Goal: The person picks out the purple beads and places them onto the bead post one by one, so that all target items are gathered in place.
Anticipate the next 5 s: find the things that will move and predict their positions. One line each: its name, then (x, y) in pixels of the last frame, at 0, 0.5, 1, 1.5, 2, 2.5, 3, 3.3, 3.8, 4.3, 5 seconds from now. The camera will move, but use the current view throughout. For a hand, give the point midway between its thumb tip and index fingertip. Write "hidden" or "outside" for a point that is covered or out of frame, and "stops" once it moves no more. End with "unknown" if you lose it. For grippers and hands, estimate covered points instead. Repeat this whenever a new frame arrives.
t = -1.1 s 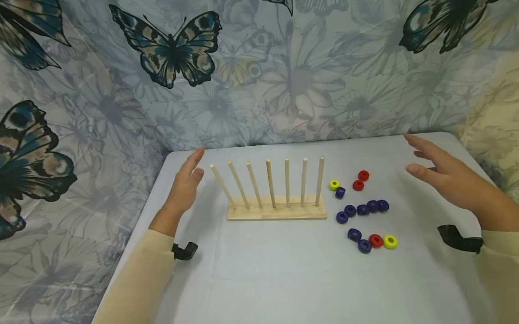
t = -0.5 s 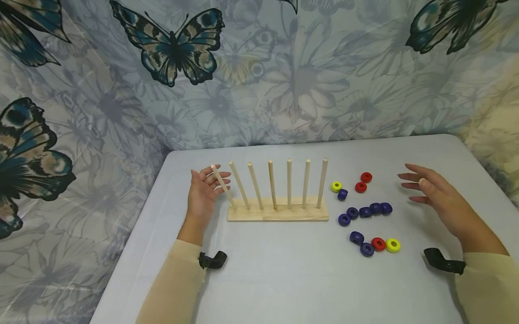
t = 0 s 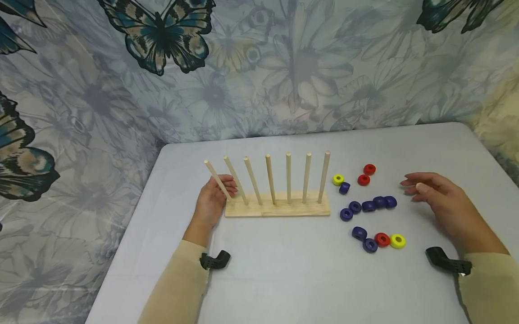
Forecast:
purple bead: (390, 202) (390, 201) (394, 192) (398, 186) (397, 175) (375, 158) (355, 150) (346, 149) (328, 151) stops
right hand: (419, 180) (394, 201) (398, 193) (401, 186) (398, 174) (381, 157) (361, 149) (351, 145) (334, 149) (333, 145) (329, 144)

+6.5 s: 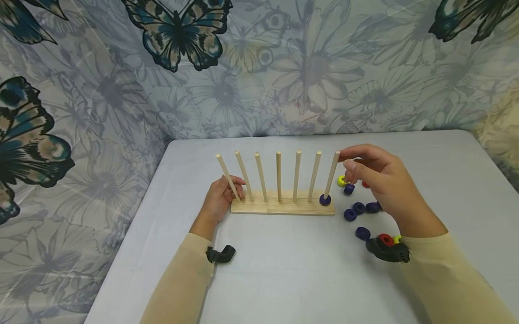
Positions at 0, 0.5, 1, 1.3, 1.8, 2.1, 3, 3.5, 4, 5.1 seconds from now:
purple bead: (384, 206) (384, 206) (384, 206) (384, 206) (384, 206) (384, 206) (387, 205) (391, 204) (396, 194) (359, 167)
right hand: (351, 160) (382, 172) (410, 181) (420, 185) (413, 198) (405, 205) (389, 208) (393, 204) (399, 196) (363, 171)

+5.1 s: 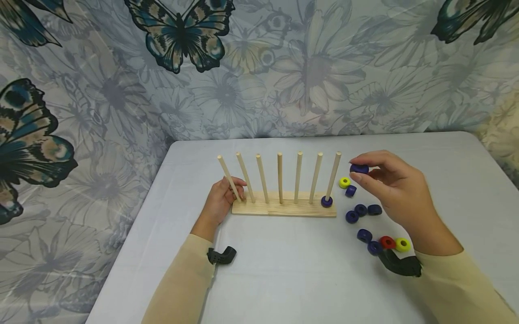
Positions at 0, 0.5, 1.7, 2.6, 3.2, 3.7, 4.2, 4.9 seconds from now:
purple bead: (359, 168) (346, 156) (339, 158) (327, 197) stops
right hand: (363, 172) (349, 159) (341, 159) (344, 165) (358, 173) (387, 178) (413, 182) (416, 192)

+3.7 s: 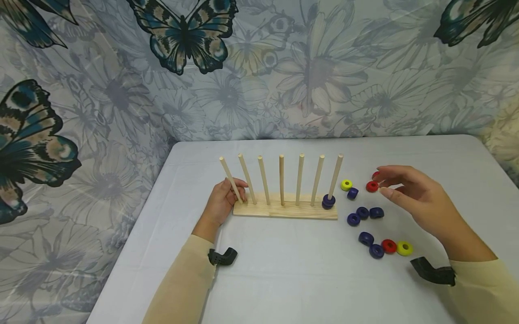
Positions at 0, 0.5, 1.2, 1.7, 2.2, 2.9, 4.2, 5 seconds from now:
purple bead: (376, 212) (376, 212) (376, 212) (376, 212) (376, 212) (386, 203) (360, 228) (360, 228)
right hand: (389, 180) (416, 185) (419, 195) (392, 206) (385, 213) (395, 203) (370, 217) (371, 209)

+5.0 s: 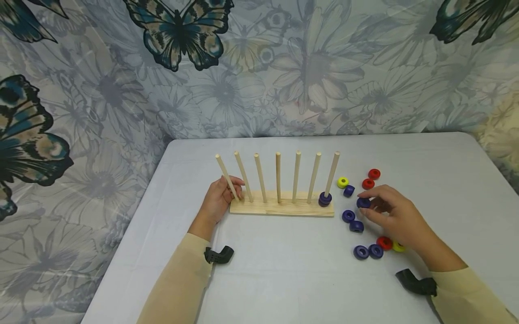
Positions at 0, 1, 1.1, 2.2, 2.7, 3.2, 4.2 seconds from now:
purple bead: (364, 202) (345, 162) (344, 158) (336, 156) (327, 193) stops
right hand: (368, 206) (352, 166) (350, 162) (342, 161) (342, 160) (345, 159) (353, 156)

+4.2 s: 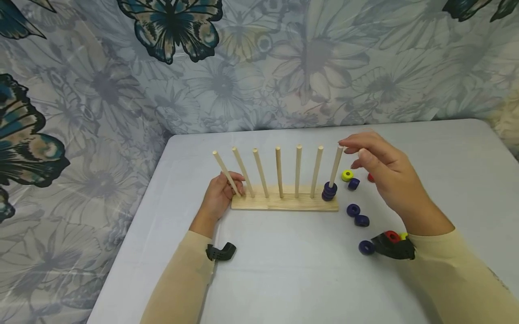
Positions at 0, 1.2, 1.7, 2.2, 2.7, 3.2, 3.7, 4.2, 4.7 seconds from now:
right hand: (358, 149) (369, 167) (357, 180) (356, 192) (359, 189) (360, 185) (358, 183) (358, 182) (362, 176)

